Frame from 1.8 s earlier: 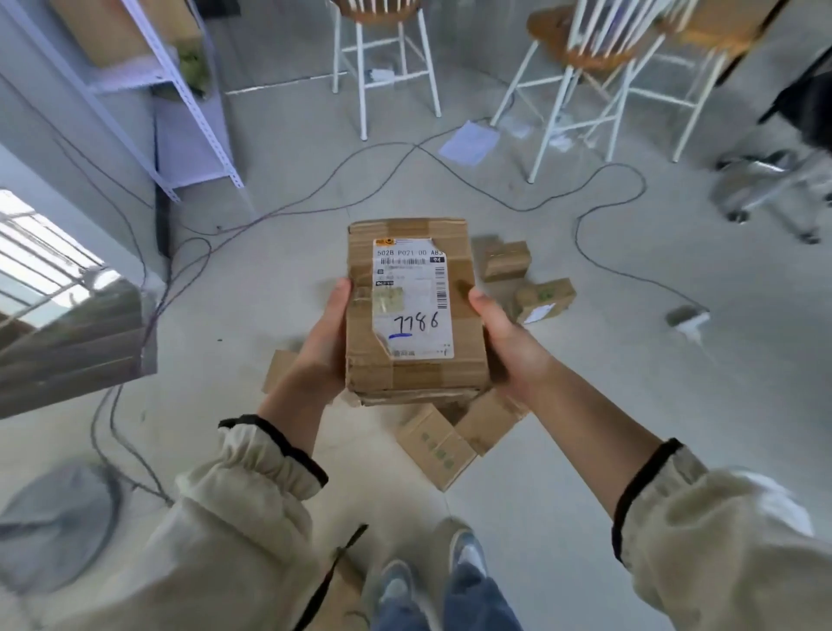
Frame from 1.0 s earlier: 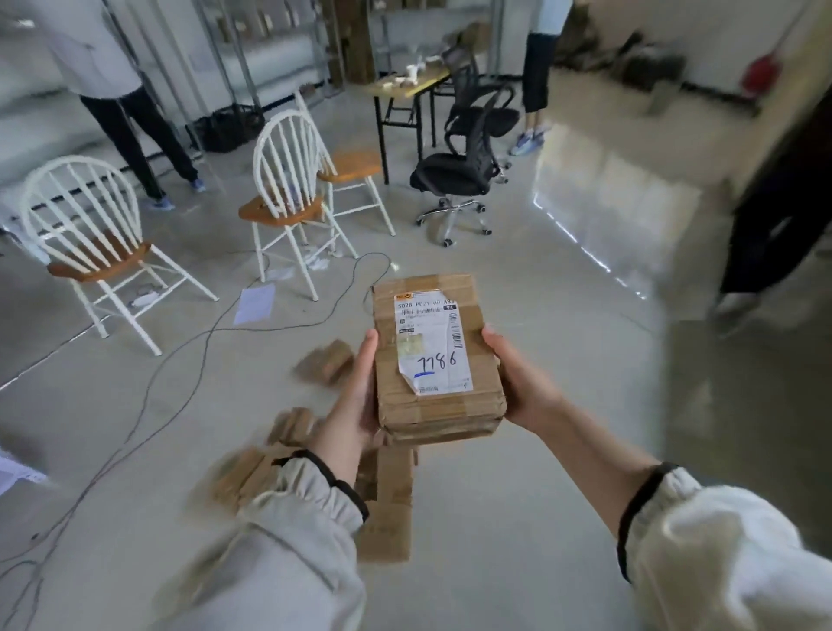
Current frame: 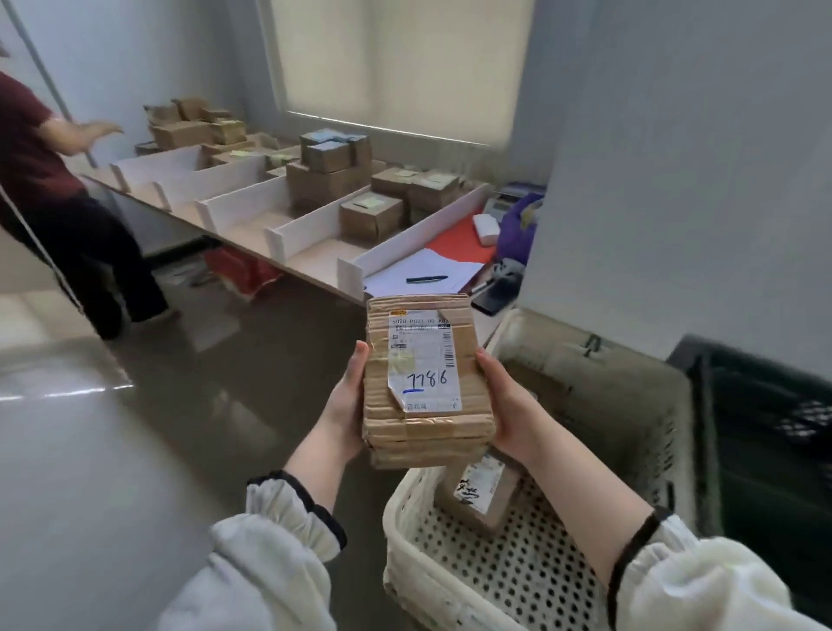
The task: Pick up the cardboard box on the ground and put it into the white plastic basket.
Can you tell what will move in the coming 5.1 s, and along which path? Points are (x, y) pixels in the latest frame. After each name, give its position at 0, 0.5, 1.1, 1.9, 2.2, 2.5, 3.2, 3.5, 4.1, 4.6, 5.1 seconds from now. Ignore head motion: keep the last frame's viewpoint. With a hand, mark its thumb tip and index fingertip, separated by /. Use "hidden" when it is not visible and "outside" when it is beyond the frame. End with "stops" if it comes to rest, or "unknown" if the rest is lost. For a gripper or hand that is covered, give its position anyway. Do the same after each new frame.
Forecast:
taped cardboard box marked 7786 with blue underline: (426, 379) (520, 386) (508, 513) (473, 553) (467, 551) (463, 557) (575, 482) (582, 436) (571, 437) (577, 429) (581, 415)
left hand: (366, 342)/(407, 352) (476, 340)/(506, 362) (487, 468)/(499, 492) (467, 494)/(463, 515) (458, 490)/(447, 512) (454, 494)/(444, 512) (564, 448)/(560, 455) (576, 415)/(565, 408) (563, 412)/(553, 392) (571, 396)/(559, 381) (544, 399)/(539, 370)
right hand: (471, 349)/(443, 366) (571, 373)/(534, 378) (549, 505)/(527, 511) (509, 539)/(502, 546) (499, 537)/(492, 547) (495, 544)/(492, 551) (602, 471)/(592, 479) (610, 427)/(602, 441) (588, 424)/(596, 438) (600, 409)/(613, 420) (587, 405)/(607, 381)

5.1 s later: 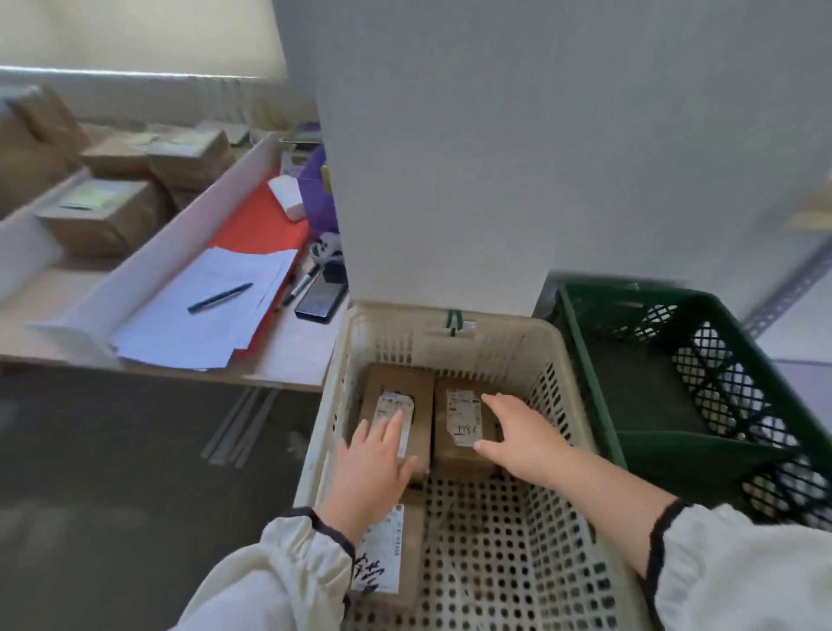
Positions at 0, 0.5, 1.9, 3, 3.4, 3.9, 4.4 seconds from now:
left hand: (414, 448)/(397, 402) outside unknown
right hand: (468, 438)/(481, 387) (239, 608)/(237, 526) unknown

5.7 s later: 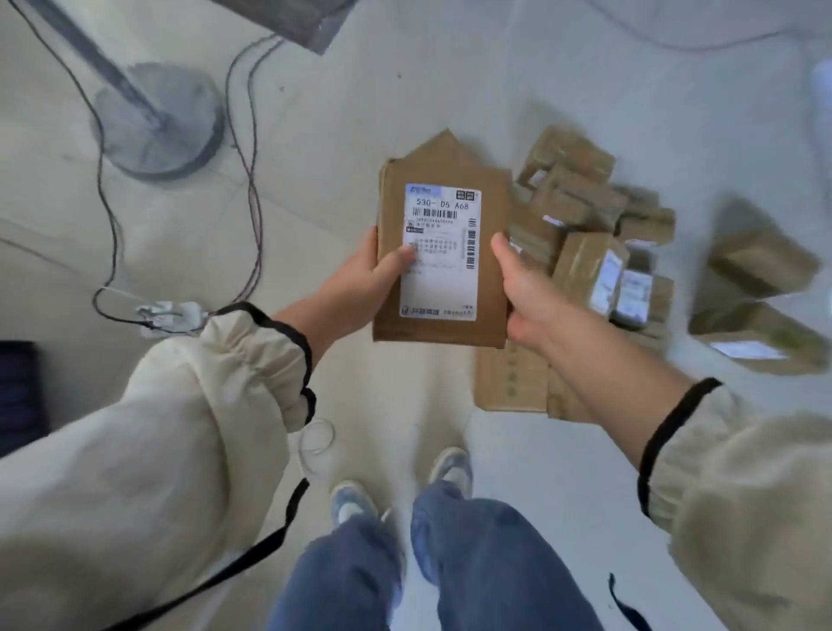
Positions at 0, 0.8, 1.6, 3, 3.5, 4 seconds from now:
small cardboard box with blue-cornered label: (442, 254) hidden hidden hidden outside outside

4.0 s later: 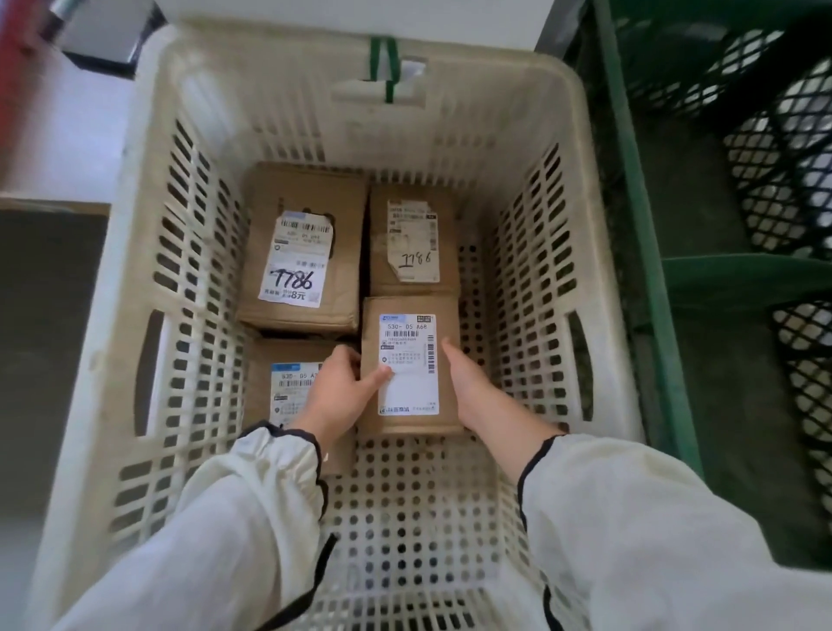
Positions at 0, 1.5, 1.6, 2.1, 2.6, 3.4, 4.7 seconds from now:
small cardboard box with blue-cornered label: (411, 364) (417, 508) (417, 508) hidden hidden hidden hidden
left hand: (390, 365)/(365, 359) outside unknown
right hand: (438, 336)/(422, 360) (142, 532)/(118, 370) outside unknown

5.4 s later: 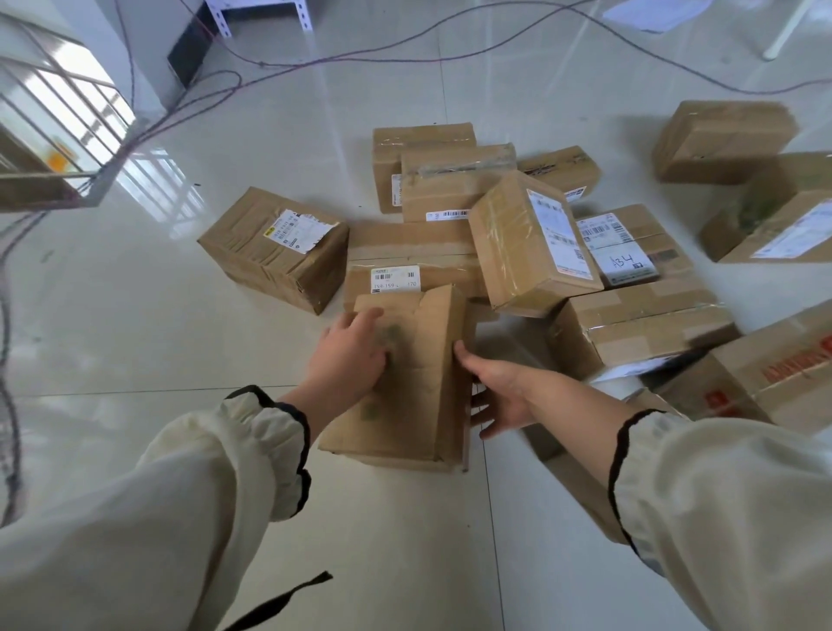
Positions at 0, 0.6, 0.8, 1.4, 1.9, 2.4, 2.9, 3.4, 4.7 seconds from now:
cardboard box with green print and yellow-cornered label: (400, 379) (405, 375) (401, 374) (376, 381) (422, 394) (421, 351) hidden hidden hidden
left hand: (385, 339)/(378, 307) (393, 327)/(376, 326) (392, 321)/(382, 291) (331, 321)/(332, 343) (400, 391)/(383, 368) (389, 367)/(377, 347) unknown
right hand: (447, 351)/(458, 384) (450, 369)/(457, 380) (446, 367)/(460, 382) (397, 384)/(416, 388) (451, 365)/(462, 365) (452, 325)/(459, 326) unknown

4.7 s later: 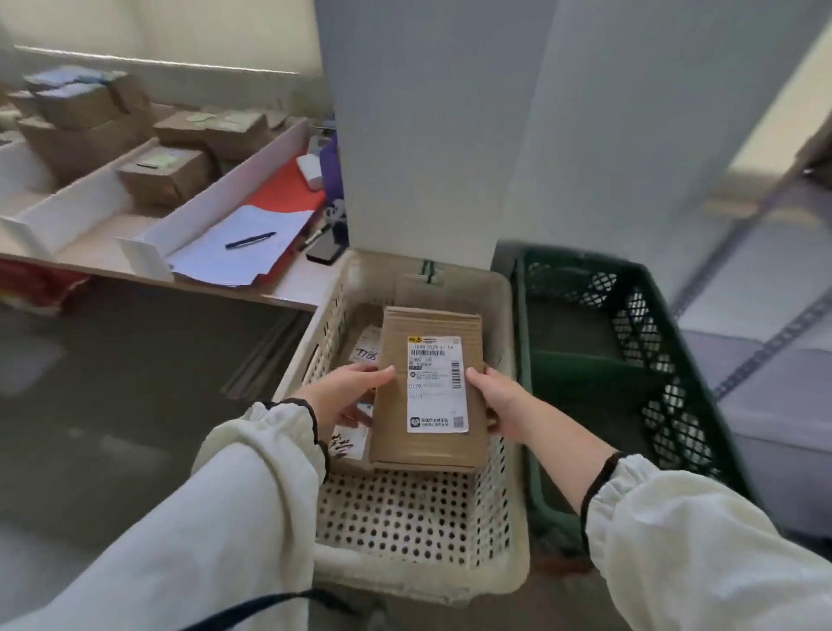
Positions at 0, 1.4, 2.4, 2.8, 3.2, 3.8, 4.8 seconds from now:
cardboard box with green print and yellow-cornered label: (432, 389) (408, 491) (401, 487) (391, 505) (391, 505) hidden hidden
left hand: (396, 368)/(387, 374) (384, 479)/(375, 482) (375, 458)/(362, 445) (268, 375)/(256, 359) outside unknown
right hand: (463, 369)/(465, 366) (436, 491)/(455, 488) (437, 461)/(447, 450) (344, 364)/(342, 341) (62, 534)/(58, 511) unknown

